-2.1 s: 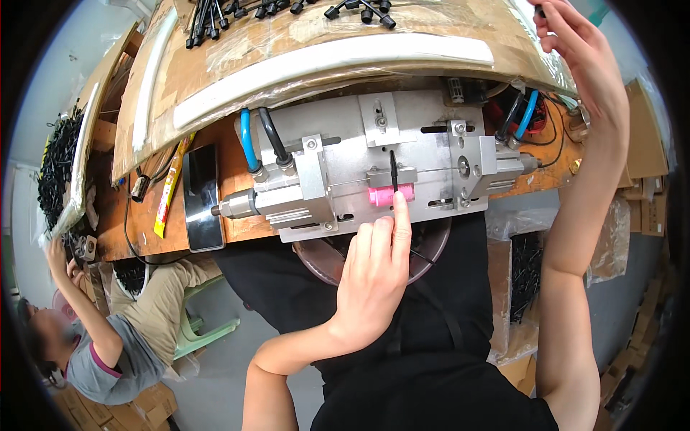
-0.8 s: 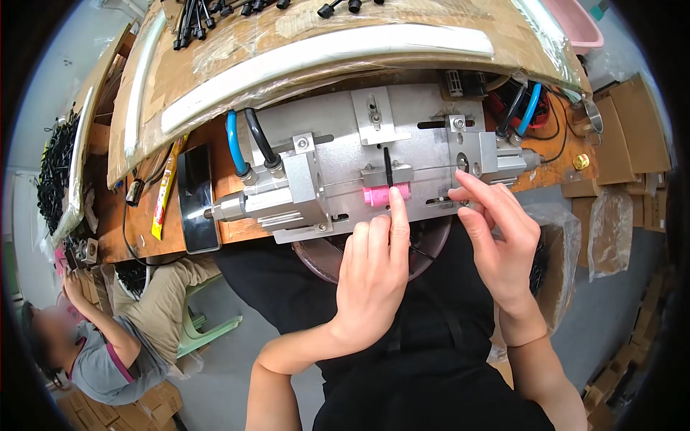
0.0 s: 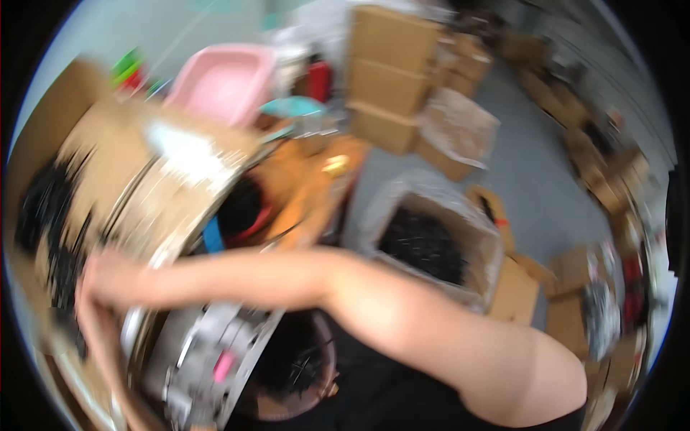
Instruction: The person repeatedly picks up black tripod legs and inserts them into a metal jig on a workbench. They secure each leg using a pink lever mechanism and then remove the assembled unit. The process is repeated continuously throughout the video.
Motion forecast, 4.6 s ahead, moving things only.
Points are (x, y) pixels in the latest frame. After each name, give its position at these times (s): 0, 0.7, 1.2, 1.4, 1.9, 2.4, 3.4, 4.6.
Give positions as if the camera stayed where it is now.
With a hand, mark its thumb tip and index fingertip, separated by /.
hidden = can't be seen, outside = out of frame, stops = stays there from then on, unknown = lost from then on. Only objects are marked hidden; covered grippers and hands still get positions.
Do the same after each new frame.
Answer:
black tripod leg: hidden hidden (86, 295) (105, 342) (230, 343) (215, 346) hidden hidden
black tripod leg: hidden hidden hidden hidden (165, 225) (255, 334) hidden hidden
black tripod leg: hidden hidden hidden (112, 288) (112, 288) (112, 288) (231, 347) hidden
black tripod leg: hidden hidden hidden hidden (127, 273) (127, 273) (129, 254) hidden
black tripod leg: hidden hidden hidden (115, 297) (115, 297) (115, 297) (115, 297) (225, 348)
right hand: (106, 294)/(106, 293) (108, 290)/(104, 280) (99, 249)/(102, 245) (100, 222)/(96, 217) (206, 234)/(179, 216) (280, 354)/(248, 340) (136, 250)/(136, 233) (240, 298)/(226, 276)

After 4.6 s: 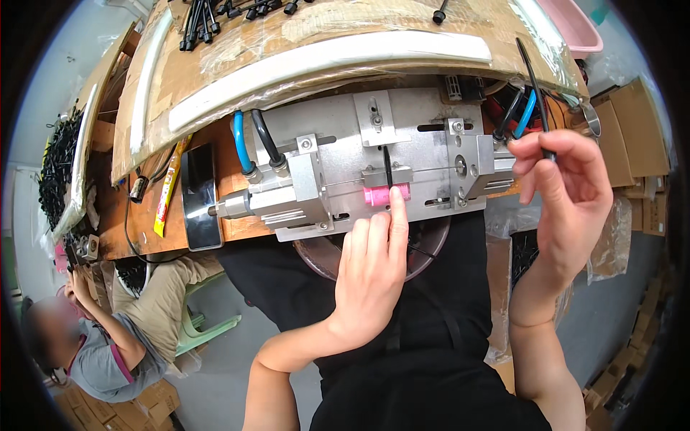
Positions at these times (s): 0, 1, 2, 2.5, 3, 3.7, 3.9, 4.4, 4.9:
black tripod leg: (536, 99) (387, 205) hidden hidden hidden hidden hidden hidden hidden
black tripod leg: (443, 9) (443, 9) (525, 24) (437, 189) (389, 189) hidden hidden hidden hidden
black tripod leg: hidden hidden (273, 27) (273, 27) (273, 47) (387, 177) (396, 207) hidden hidden
black tripod leg: hidden hidden hidden hidden outside outside outside (301, 60) (386, 174)
black tripod leg: hidden hidden hidden hidden hidden outside outside outside (558, 33)
left hand: (387, 241)/(394, 190) (245, 43)/(259, 15) (377, 248)/(388, 199) (365, 206)/(372, 149) (289, 135)/(292, 77) (389, 236)/(395, 184) (312, 56)/(318, 24) (310, 166)/(319, 104) (379, 242)/(388, 190)
right hand: (534, 162)/(534, 130) (465, 96)/(447, 64) (565, 60)/(540, 34) (428, 236)/(440, 192) (393, 244)/(392, 196) (458, 178)/(465, 149) (427, 3)/outside outside (568, 95)/(563, 75)

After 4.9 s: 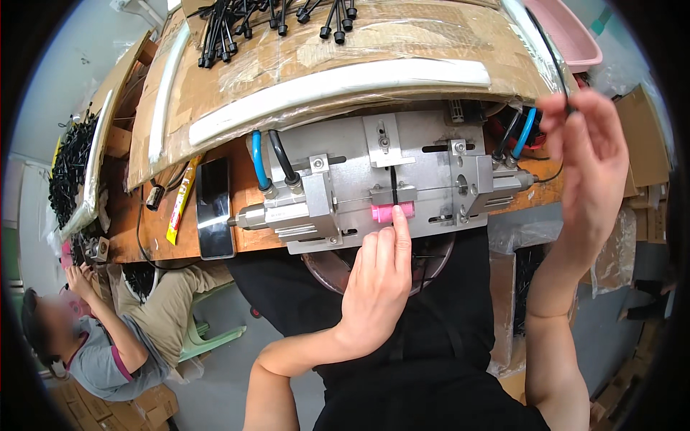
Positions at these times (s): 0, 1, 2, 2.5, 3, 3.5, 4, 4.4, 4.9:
black tripod leg: (330, 18) (392, 196) hidden hidden hidden hidden hidden hidden hidden
black tripod leg: hidden hidden (294, 20) (284, 51) (394, 197) (402, 203) hidden hidden hidden
black tripod leg: hidden hidden hidden outside (563, 32) (438, 208) (392, 208) hidden hidden
black tripod leg: hidden hidden hidden (316, 43) (316, 43) (316, 43) (267, 62) (391, 195) (390, 193)
black tripod leg: hidden hidden (362, 63) (362, 63) (362, 63) (362, 63) (362, 63) (324, 69) (481, 127)
left hand: (387, 256)/(397, 207) (384, 266)/(393, 215) (282, 50)/(294, 30) (270, 97)/(279, 82) (390, 261)/(398, 214) (303, 125)/(328, 102) (271, 71)/(271, 58) (389, 266)/(396, 216) (389, 259)/(394, 208)
right hand: (563, 116)/(559, 97) (438, 232)/(449, 193) (334, 13)/(325, 12) outside (606, 66)/(568, 32) (425, 258)/(437, 216) (398, 258)/(389, 210) (320, 68)/(307, 54) (465, 222)/(475, 195)

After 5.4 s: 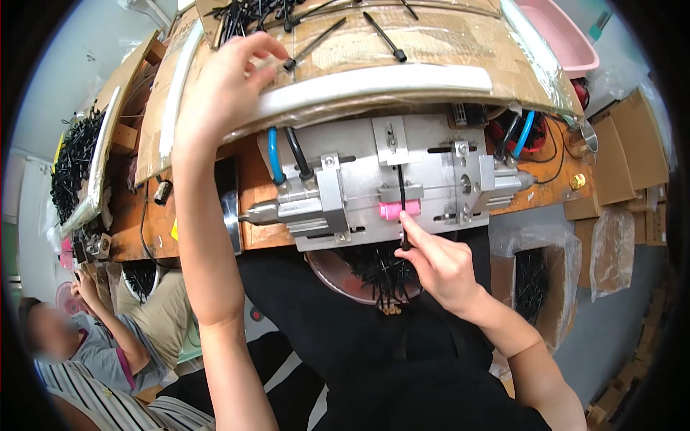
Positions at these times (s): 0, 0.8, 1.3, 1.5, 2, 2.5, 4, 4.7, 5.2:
black tripod leg: (315, 43) (346, 114) (403, 186) (400, 190) hidden hidden hidden hidden hidden
black tripod leg: (384, 37) (417, 11) (540, 95) (473, 187) (404, 198) hidden hidden hidden hidden
black tripod leg: hidden hidden hidden hidden hidden hidden (556, 39) (405, 207) (407, 208)
black tripod leg: hidden hidden hidden hidden hidden hidden (362, 48) (365, 43) (373, 36)
left hand: (272, 70)/(280, 57) (336, 196)/(346, 135) (395, 249)/(402, 198) (395, 253)/(397, 204) (378, 272)/(363, 222) (258, 133)/(262, 106) (397, 256)/(403, 212) (375, 61)/(374, 50) (356, 70)/(360, 58)
right hand: (404, 253)/(402, 213) (440, 26)/(427, 20) (558, 156)/(543, 133) (452, 235)/(472, 188) (400, 252)/(405, 206) (295, 5)/(262, 5) (586, 67)/(557, 37) (404, 250)/(407, 208) (424, 45)/(433, 25)

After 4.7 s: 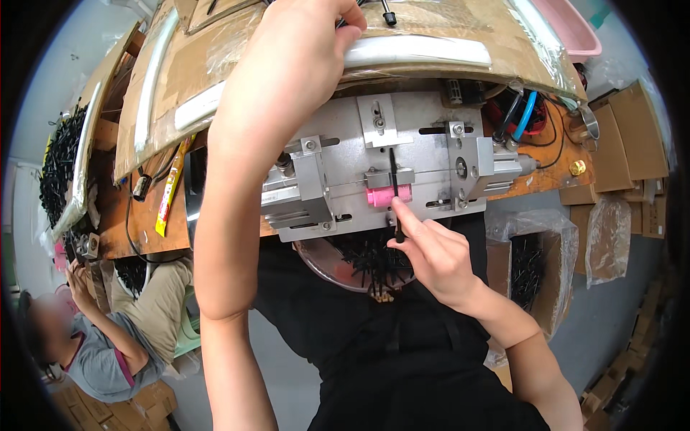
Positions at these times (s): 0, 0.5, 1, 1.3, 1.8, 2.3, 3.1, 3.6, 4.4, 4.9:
black tripod leg: (347, 16) (357, 10) (349, 35) (388, 174) (392, 190) hidden hidden hidden hidden hidden
black tripod leg: (387, 11) (387, 11) (497, 19) (563, 42) (449, 180) (397, 194) hidden hidden hidden hidden
black tripod leg: hidden hidden hidden (312, 27) (312, 27) (312, 27) (299, 29) (393, 175) hidden hidden
black tripod leg: hidden hidden hidden hidden hidden hidden hidden (587, 19) (396, 191) hidden
black tripod leg: hidden hidden hidden hidden hidden (330, 11) (330, 11) (330, 11) (358, 102) (374, 166)
black tripod leg: hidden hidden hidden hidden hidden hidden (369, 14) (369, 14) (369, 14) (346, 23)
left hand: (358, 34)/(356, 22) (338, 46)/(343, 33) (340, 88)/(363, 36) (381, 246)/(393, 196) (382, 250)/(384, 193) (366, 256)/(363, 196) (291, 91)/(311, 29) (385, 239)/(393, 188) (348, 30)/(336, 22) (372, 249)/(381, 191)
right hand: (395, 240)/(397, 195) (414, 17)/outside outside (591, 77)/(566, 42) (437, 231)/(451, 185) (395, 244)/(393, 197) outside (613, 38)/(587, 8) (392, 241)/(395, 193) (361, 7)/(348, 7)

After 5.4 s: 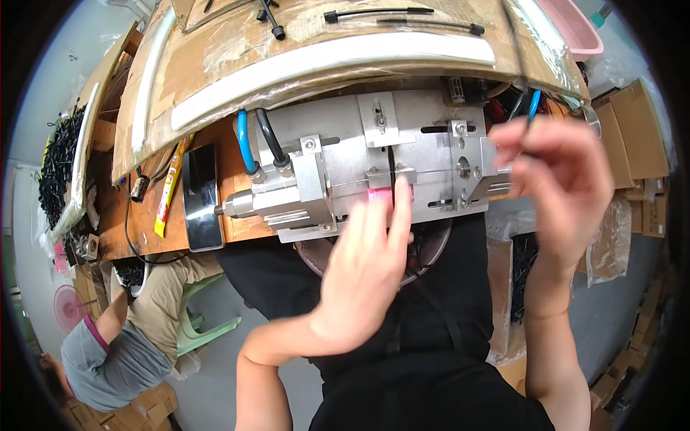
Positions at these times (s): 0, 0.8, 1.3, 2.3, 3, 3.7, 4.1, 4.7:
black tripod leg: (520, 70) (399, 190) hidden hidden hidden hidden hidden hidden
black tripod leg: (377, 13) (335, 75) (395, 173) hidden hidden hidden hidden hidden
black tripod leg: (431, 24) (431, 24) (491, 16) (399, 185) hidden hidden hidden hidden
black tripod leg: (272, 18) (272, 18) (272, 18) (382, 158) (401, 202) hidden hidden hidden
black tripod leg: hidden hidden hidden (323, 9) (323, 9) (388, 173) (384, 175) hidden
black tripod leg: hidden hidden hidden hidden hidden hidden (515, 91) (395, 186)
left hand: (384, 237)/(398, 180) (332, 194)/(348, 107) (388, 239)/(394, 187) (377, 245)/(382, 184) (345, 59)/(357, 24) (387, 242)/(392, 188) (382, 242)/(386, 188) (364, 247)/(365, 177)
right hand: (516, 155)/(525, 132) (499, 53)/(499, 24) (510, 22)/(497, 11) (419, 244)/(428, 186) (484, 19)/outside (535, 7)/outside (473, 190)/(488, 149) (397, 247)/(395, 193)

